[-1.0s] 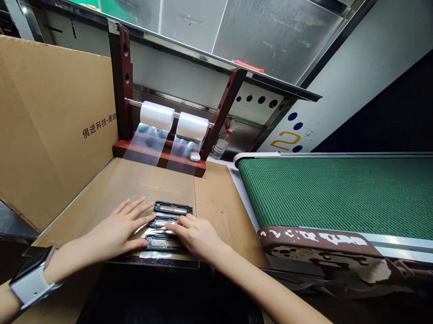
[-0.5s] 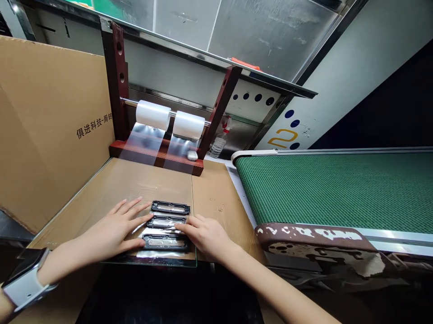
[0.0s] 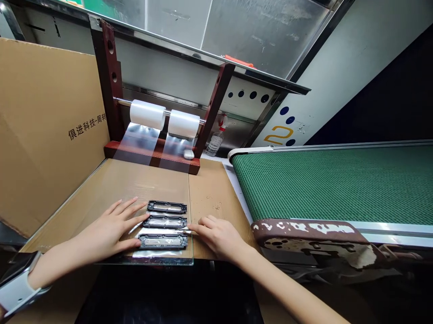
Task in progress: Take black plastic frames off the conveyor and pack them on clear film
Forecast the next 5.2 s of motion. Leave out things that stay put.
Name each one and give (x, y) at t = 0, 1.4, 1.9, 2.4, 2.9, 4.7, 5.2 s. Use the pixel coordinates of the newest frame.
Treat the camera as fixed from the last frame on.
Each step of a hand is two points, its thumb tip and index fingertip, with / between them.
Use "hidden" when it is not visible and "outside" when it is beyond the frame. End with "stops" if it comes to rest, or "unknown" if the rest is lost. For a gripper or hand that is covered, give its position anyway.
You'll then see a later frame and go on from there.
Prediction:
white utility knife: (190, 232) hidden (185, 212) (196, 215) (220, 219) stops
black plastic frame: (162, 242) (162, 242) (162, 242) (162, 242) (163, 240) outside hidden
left hand: (140, 238)/(149, 215) (147, 218)/(152, 202) (145, 218)/(152, 202) (145, 217)/(151, 202) (142, 244)/(152, 230) unknown
right hand: (197, 231)/(189, 227) (174, 211)/(165, 209) (189, 213)/(181, 210) (205, 215)/(198, 212) (196, 237)/(194, 224) outside unknown

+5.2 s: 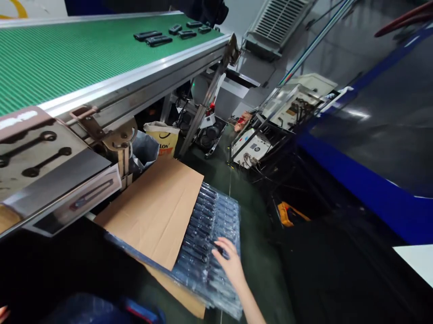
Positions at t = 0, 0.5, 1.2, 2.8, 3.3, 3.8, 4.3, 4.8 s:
black plastic frame: (221, 250) (156, 304) (92, 285) hidden hidden hidden hidden hidden
right hand: (217, 242)/(218, 241) (174, 304)/(174, 279) (96, 314)/(107, 283) outside unknown

